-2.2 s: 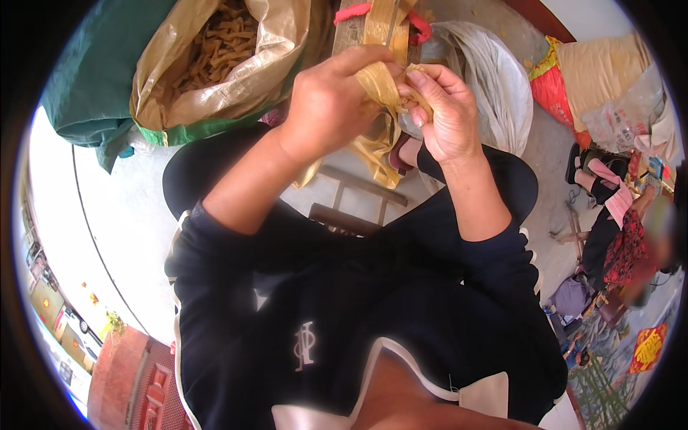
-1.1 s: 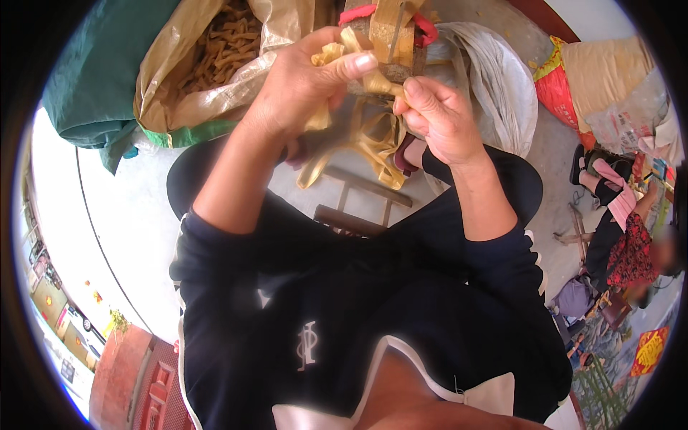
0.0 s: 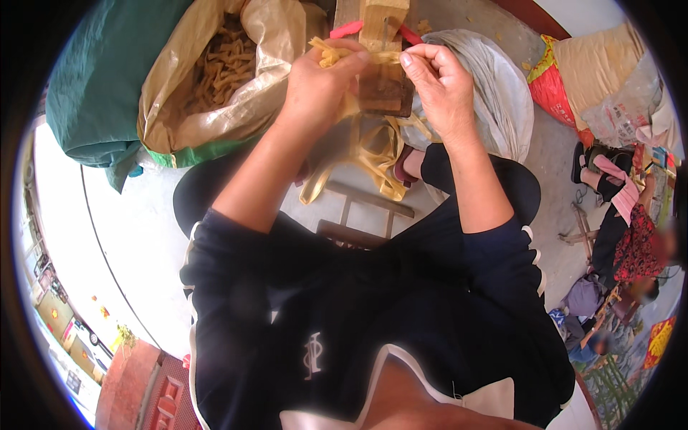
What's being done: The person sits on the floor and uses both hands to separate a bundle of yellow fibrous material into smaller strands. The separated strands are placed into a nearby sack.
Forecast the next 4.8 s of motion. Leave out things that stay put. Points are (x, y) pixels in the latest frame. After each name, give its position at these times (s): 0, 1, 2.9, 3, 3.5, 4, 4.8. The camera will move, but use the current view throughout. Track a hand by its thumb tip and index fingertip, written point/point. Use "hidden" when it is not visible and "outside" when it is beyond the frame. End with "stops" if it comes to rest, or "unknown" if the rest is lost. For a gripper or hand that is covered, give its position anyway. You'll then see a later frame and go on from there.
bundle of yellow fibrous strips: (342, 54) (378, 88) (396, 102) (368, 126) hidden hidden hidden
long yellow fibrous strip: (378, 174) (378, 174) (378, 174) (378, 174) (372, 169) (369, 167) (471, 225)
left hand: (365, 58)/(360, 53) (389, 98)/(383, 86) (415, 106)/(410, 92) (385, 75)/(385, 70) (216, 34)/(203, 27) (263, 17)/(265, 10) (404, 190)/(412, 163)
right hand: (403, 58)/(407, 56) (396, 82)/(393, 76) (454, 79)/(431, 55) (485, 89)/(458, 79) (387, 162)/(383, 158) (378, 170)/(375, 169) (563, 248)/(544, 227)

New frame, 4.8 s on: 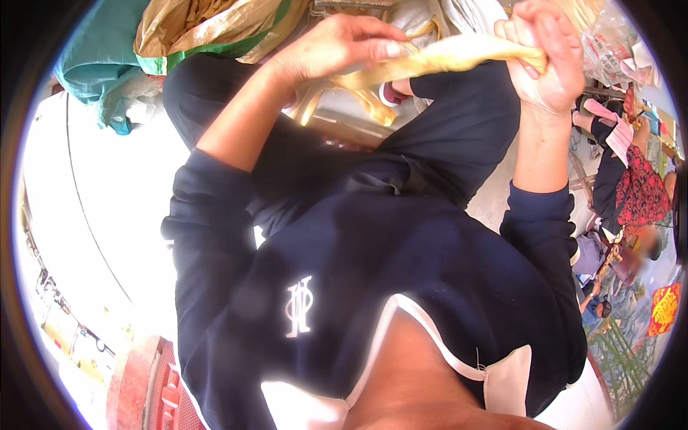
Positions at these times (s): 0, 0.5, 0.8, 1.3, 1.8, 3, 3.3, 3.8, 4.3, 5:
long yellow fibrous strip: (462, 54) (523, 128) (556, 166) (461, 112) (414, 33) outside outside outside outside outside
left hand: (390, 48)/(397, 33) (387, 32)/(400, 16) outside (382, 90)/(398, 74) outside (423, 19)/(422, 41) outside outside outside outside
right hand: (549, 26)/(525, 19) (659, 173)/(648, 163) unknown

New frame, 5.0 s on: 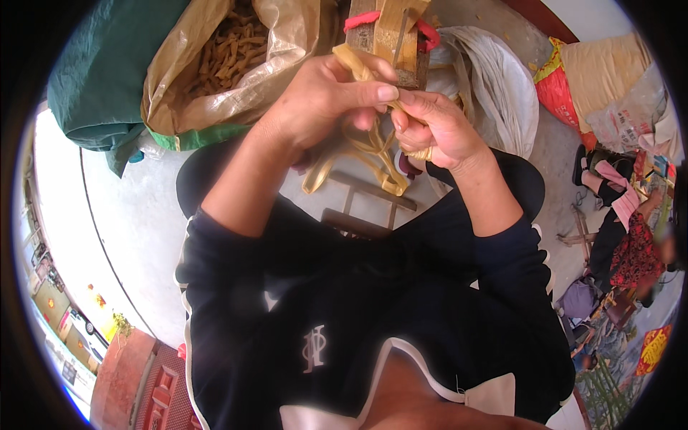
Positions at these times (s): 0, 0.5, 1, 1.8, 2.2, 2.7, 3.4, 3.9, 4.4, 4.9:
long yellow fibrous strip: (389, 101) (403, 56) (396, 125) (384, 85) (379, 132) (386, 109) (399, 63) (418, 51) (415, 142) (390, 94)
bunch of short yellow strands: hidden hidden (365, 90) (369, 105) (357, 92) (342, 75) (358, 59) (344, 41) (388, 136) (374, 120)
left hand: (394, 89)/(390, 83) (380, 51)/(375, 53) (395, 102)/(389, 123) (389, 90)/(399, 69) (371, 111)/(390, 106) (394, 93)/(387, 91) (379, 48)/(369, 40) (358, 35)/(353, 31) (440, 165)/(420, 191) (387, 93)/(398, 75)
right hand: (405, 92)/(402, 125) (416, 56)/(426, 59) (398, 93)/(406, 93) (414, 78)/(404, 78) (391, 103)/(391, 117) (396, 97)/(391, 130) (410, 56)/(425, 59) (421, 53)/(434, 55) (426, 66)/(427, 72) (400, 79)/(384, 80)

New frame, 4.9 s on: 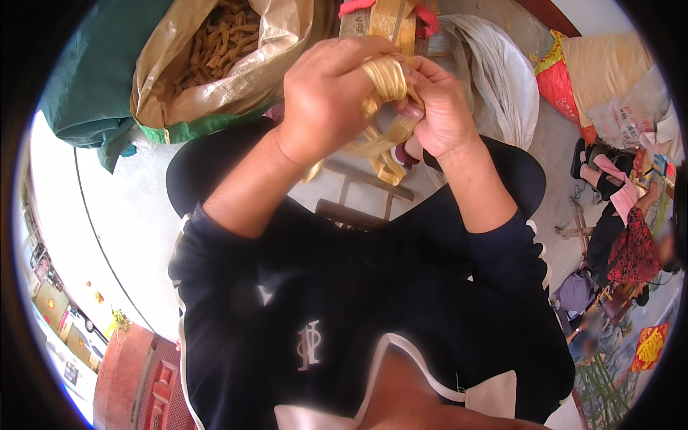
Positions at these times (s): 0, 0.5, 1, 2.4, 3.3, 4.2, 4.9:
long yellow fibrous strip: (387, 80) (378, 108) (386, 83) (392, 92) (391, 84) (425, 44) (409, 83)
bunch of short yellow strands: (370, 107) (348, 81) (327, 57) (373, 121) (300, 49) (345, 29) (354, 86)
left hand: (383, 79)/(395, 60) (374, 87)/(382, 82) (374, 57)/(367, 64) (369, 105)/(387, 84) (352, 39)/(361, 50) (375, 27)/(363, 36) (436, 106)/(438, 120)
right hand: (397, 65)/(380, 65) (393, 78)/(389, 100) (399, 76)/(397, 100) (391, 79)/(377, 94) (414, 71)/(395, 112) (412, 40)/(425, 40) (440, 45)/(439, 59)

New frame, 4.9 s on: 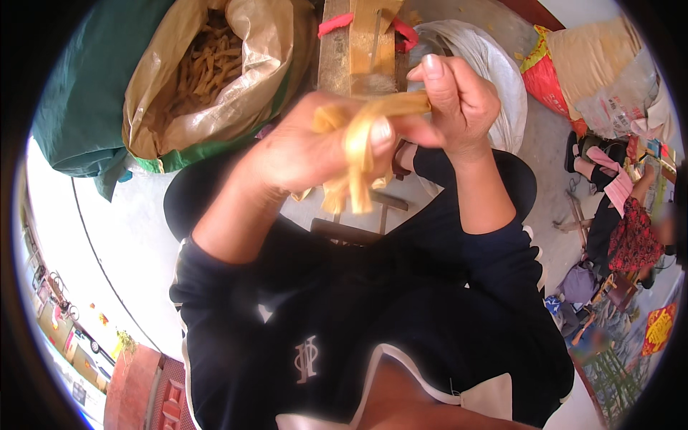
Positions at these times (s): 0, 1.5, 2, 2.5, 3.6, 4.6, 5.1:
long yellow fibrous strip: (387, 107) (370, 106) (411, 62) (377, 143) (374, 94) (379, 126) (388, 59)
bunch of short yellow strands: (331, 118) (304, 85) (315, 55) (328, 125) (352, 123) (307, 85) (328, 56)
left hand: (409, 135)/(418, 142) (354, 88)/(351, 87) (340, 51)/(341, 44) (330, 82)/(350, 89) (366, 102)/(384, 74) (359, 87)/(358, 85) (356, 57)/(354, 56)
right hand: (416, 64)/(417, 77) (384, 97)/(383, 115) (392, 54)/(406, 54) (351, 114)/(368, 109) (401, 81)/(388, 79) (380, 98)/(374, 112) (389, 54)/(400, 54)

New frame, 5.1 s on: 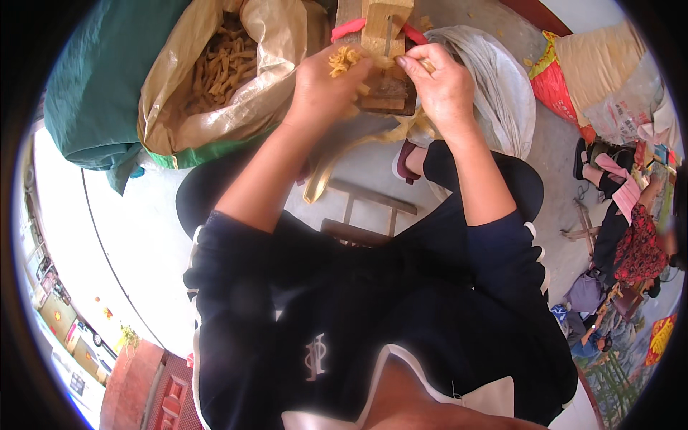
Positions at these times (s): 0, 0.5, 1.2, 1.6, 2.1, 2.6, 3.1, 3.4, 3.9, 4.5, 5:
long yellow fibrous strip: (400, 64) (399, 73) (420, 141) (404, 142) (391, 111) (389, 98) (398, 74) (411, 62) (400, 112) (392, 118) (381, 97)
bunch of short yellow strands: (343, 60) (216, 30) hidden hidden hidden hidden hidden hidden hidden hidden hidden
small bunch of short yellow strands: hidden hidden hidden hidden hidden hidden hidden (331, 56) (344, 87) (377, 145) (371, 125)
left hand: (369, 61)/(367, 60) (253, 19)/(214, 11) (429, 171)/(428, 163) (386, 141)/(407, 123) (378, 123)/(386, 118) (371, 73)/(365, 65) (369, 63)/(367, 66) (353, 52)/(341, 56) (379, 91)/(389, 87) (386, 131)/(404, 107) (387, 110)/(398, 92)
right hand: (401, 59)/(412, 59) (407, 79)/(419, 78) (430, 83)/(424, 91) (405, 116)/(384, 133) (395, 113)/(392, 113) (412, 99)/(391, 136) (423, 68)/(422, 77) (411, 57)/(422, 59) (374, 117)/(385, 112) (401, 110)/(390, 117) (412, 93)/(398, 92)

